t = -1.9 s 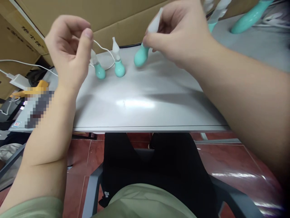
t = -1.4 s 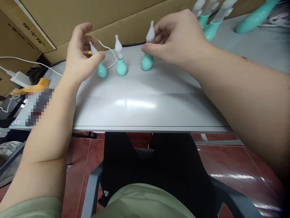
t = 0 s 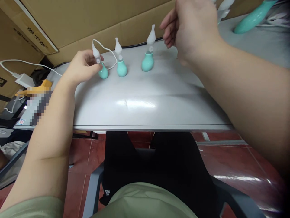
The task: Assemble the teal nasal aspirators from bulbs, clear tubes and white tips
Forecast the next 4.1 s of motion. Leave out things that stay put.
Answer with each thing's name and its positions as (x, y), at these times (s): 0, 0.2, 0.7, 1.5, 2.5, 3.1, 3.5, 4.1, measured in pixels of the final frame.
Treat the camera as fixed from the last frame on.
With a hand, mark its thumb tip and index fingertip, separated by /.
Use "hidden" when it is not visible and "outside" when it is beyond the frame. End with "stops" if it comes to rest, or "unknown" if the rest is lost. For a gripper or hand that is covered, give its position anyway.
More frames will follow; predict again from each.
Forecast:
teal bulb: (104, 72) (102, 71) (102, 63) (115, 68) (109, 70) (110, 76) (110, 76) (108, 82)
clear tube: (99, 61) (98, 58) (98, 42) (125, 62) (140, 45) (132, 64) (128, 67) (120, 72)
white tip: (96, 51) (95, 49) (94, 25) (138, 50) (159, 29) (141, 49) (137, 53) (125, 63)
left hand: (104, 69)/(100, 62) (107, 65)/(99, 62) (109, 50)/(105, 38) (134, 72)/(123, 74) (120, 79)/(118, 75) (114, 80)/(111, 72) (115, 82)/(111, 68) (129, 78)/(125, 66)
right hand: outside/(164, 26) outside/(166, 22) (144, 17)/(154, 22) (120, 59)/(124, 61) (136, 33)/(140, 39) (123, 61)/(130, 58) (121, 57)/(128, 58) (110, 72)/(119, 66)

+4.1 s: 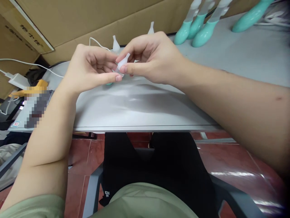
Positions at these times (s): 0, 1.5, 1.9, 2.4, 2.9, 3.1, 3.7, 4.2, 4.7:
clear tube: (118, 71) (106, 68) (108, 69) (111, 69) (111, 72) stops
white tip: (123, 62) (112, 96) stops
left hand: (128, 78)/(123, 66) (112, 77)/(107, 68) (118, 82)/(108, 68) (123, 80)/(109, 69) (122, 82)/(109, 71) (122, 83)/(110, 71) (122, 84)/(111, 72) (120, 84)/(109, 71) (120, 85)/(110, 72)
right hand: (108, 72)/(117, 65) (116, 98)/(108, 96) (101, 78)/(116, 71) (102, 68)/(117, 71) (98, 66)/(117, 73) (101, 66)/(117, 74) (104, 71)/(118, 76) (103, 69)/(118, 72) (102, 71)/(118, 74)

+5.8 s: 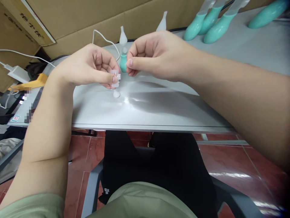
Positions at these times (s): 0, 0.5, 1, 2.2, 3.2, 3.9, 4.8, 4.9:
white tip: (116, 93) (116, 93) (116, 93) (127, 66) (123, 58) (123, 56) (123, 60) (121, 60)
left hand: (116, 84)/(117, 77) (116, 83)/(113, 76) (114, 90)/(113, 83) (140, 73)/(122, 70) (140, 69)/(125, 59) (147, 57)/(125, 60) (144, 64)/(128, 69) (143, 63)/(128, 69)
right hand: (115, 72)/(128, 70) (126, 84)/(123, 82) (128, 78)/(123, 81) (117, 75)/(124, 70) (125, 64)/(127, 59) (124, 64)/(118, 58) (120, 64)/(129, 56) (120, 60)/(129, 56)

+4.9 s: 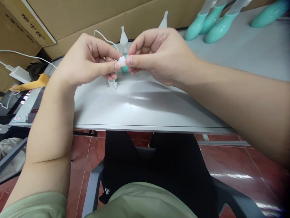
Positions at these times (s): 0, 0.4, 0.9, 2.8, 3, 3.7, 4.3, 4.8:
white tip: (122, 61) (114, 77) (111, 94) stops
teal bulb: (125, 68) (125, 68) (125, 68) (137, 54) (135, 38) (130, 49) (129, 48) (142, 66)
clear tube: (125, 49) (125, 49) (125, 49) (142, 38) (151, 22) (147, 44) (157, 32) (153, 42)
white tip: (124, 36) (124, 36) (124, 36) (153, 11) outside (171, 28) (190, 3) (182, 14)
left hand: (143, 64)/(128, 69) (115, 81)/(114, 79) (110, 96)/(109, 94) (150, 65)/(145, 45) (141, 48)/(143, 35) (141, 60)/(134, 53) (133, 66)/(138, 42) (144, 76)/(141, 64)
right hand: (120, 61)/(130, 56) (132, 88)/(125, 91) (131, 93)/(123, 94) (149, 11)/(148, 23) unknown

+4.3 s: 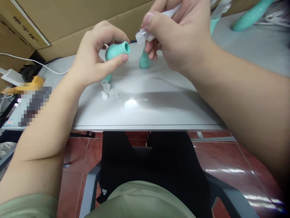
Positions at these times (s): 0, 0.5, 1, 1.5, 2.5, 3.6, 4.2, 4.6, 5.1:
teal bulb: (117, 52) (131, 68) (133, 71) stops
clear tube: (143, 36) (140, 46) (139, 54) (138, 55) (129, 62) (125, 65) (125, 53) (125, 51) (124, 50)
white tip: (169, 13) (162, 22) (155, 31) (151, 35) (141, 60) (137, 93) stops
small white valve plug: hidden hidden hidden hidden (132, 65) (128, 62) (127, 51) (127, 49) (127, 46)
left hand: (122, 69)/(127, 46) (134, 78)/(131, 66) (127, 68)/(137, 48) (148, 76)/(155, 47) (139, 79)/(132, 64) (135, 78)/(125, 66) unknown
right hand: (140, 13)/(150, 26) (138, 24)/(147, 29) (132, 25)/(139, 40) (131, 25)/(142, 38) (120, 61)/(142, 54) (133, 69)/(134, 64) (131, 53)/(129, 55) (130, 50)/(129, 49) (130, 46)/(123, 50)

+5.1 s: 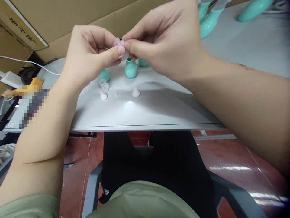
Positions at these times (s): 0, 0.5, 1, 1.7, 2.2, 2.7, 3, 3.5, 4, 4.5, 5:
clear tube: (121, 48) (123, 52) (122, 48) (120, 45) (121, 50) (123, 51) (122, 50) (122, 48) (123, 48) (118, 48) (124, 76)
small white valve plug: (123, 43) hidden hidden (122, 41) (123, 47) (126, 47) (124, 47) (125, 45) (127, 44) (134, 34) (139, 80)
left hand: (145, 53)/(130, 49) (139, 57)/(127, 52) (206, 36)/(175, 8) (189, 33)/outside (124, 73)/(121, 54) (142, 92)/(143, 52) (138, 85)/(134, 42) (177, 74)/(165, 10) unknown
right hand: (126, 43)/(119, 48) (118, 58)/(127, 50) (129, 43)/(120, 49) (121, 45)/(120, 40) (126, 47)/(125, 47) (130, 41)/(130, 45) (130, 42)/(121, 44) (131, 39)/(121, 46) (133, 35)/(128, 41) (139, 29)/(127, 39) (142, 76)/(138, 77)

